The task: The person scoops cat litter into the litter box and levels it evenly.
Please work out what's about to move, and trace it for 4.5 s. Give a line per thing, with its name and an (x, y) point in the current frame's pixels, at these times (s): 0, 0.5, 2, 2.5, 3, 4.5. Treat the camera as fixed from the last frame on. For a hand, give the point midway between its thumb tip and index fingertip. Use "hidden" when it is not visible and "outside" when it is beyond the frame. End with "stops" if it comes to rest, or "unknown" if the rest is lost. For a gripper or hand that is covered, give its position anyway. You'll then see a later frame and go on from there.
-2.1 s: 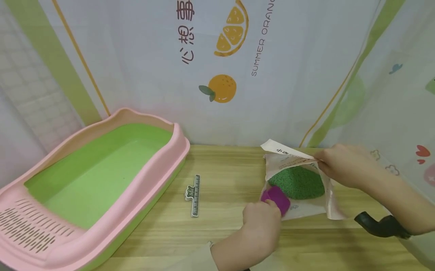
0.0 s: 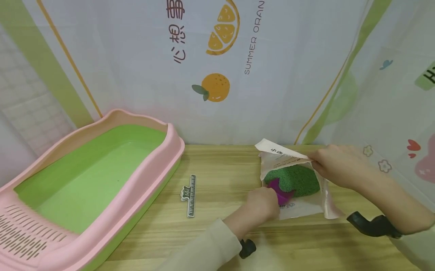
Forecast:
purple plastic scoop: (279, 193) (280, 191) (287, 188) (288, 186) (289, 185) (285, 193)
left hand: (268, 210) (269, 206) (280, 200) (277, 202) (276, 199) (261, 214)

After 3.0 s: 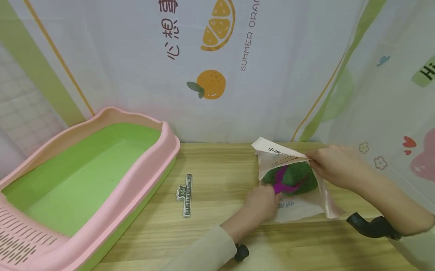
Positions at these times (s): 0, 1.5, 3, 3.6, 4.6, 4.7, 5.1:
purple plastic scoop: (285, 183) (282, 192) (221, 166) (202, 153) (146, 162) (139, 162) (110, 153)
white bag of green cat litter: (292, 182) (293, 181) (291, 192) (293, 183) (292, 178) stops
left hand: (272, 198) (258, 213) (195, 199) (179, 189) (117, 199) (107, 199) (68, 190)
right hand: (308, 164) (307, 162) (303, 183) (316, 164) (316, 159) stops

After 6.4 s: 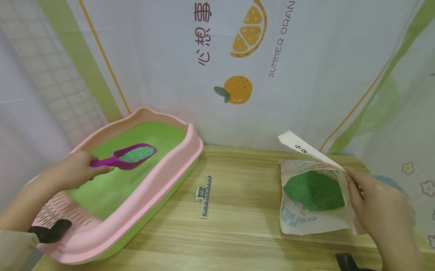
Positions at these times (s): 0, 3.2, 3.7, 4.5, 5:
purple plastic scoop: (128, 157) hidden (139, 135) (174, 141) (222, 171)

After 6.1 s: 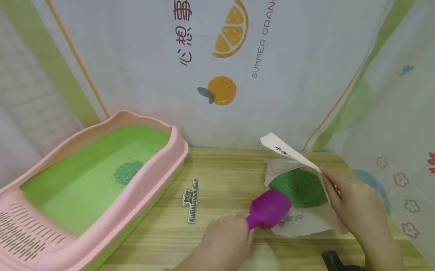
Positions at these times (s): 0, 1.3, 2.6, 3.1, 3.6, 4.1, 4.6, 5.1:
purple plastic scoop: (267, 210) (279, 205) (289, 196) (291, 194) (292, 193) (294, 192) stops
left hand: (244, 233) (265, 227) (279, 214) (283, 212) (285, 211) (285, 212) (279, 209) (277, 200)

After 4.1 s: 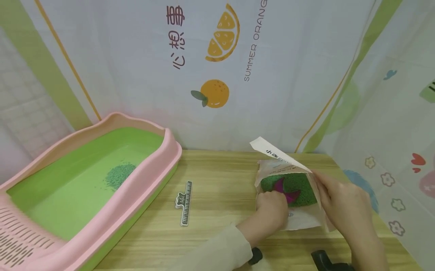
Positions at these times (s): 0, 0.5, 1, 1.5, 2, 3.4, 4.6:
purple plastic scoop: (285, 193) (284, 193) (285, 190) (285, 188) (281, 188) (229, 208) (112, 166)
left hand: (277, 212) (271, 210) (269, 201) (267, 203) (257, 206) (199, 237) (72, 203)

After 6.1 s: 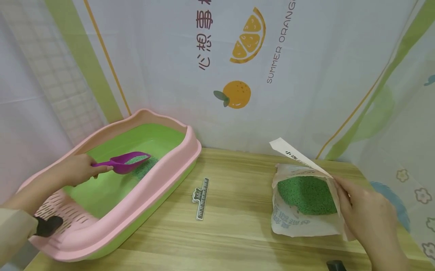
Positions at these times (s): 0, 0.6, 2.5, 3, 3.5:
purple plastic scoop: (125, 163) (127, 166) (122, 151) (123, 146) (131, 140)
left hand: (100, 175) (103, 176) (105, 146) (100, 143) (104, 148)

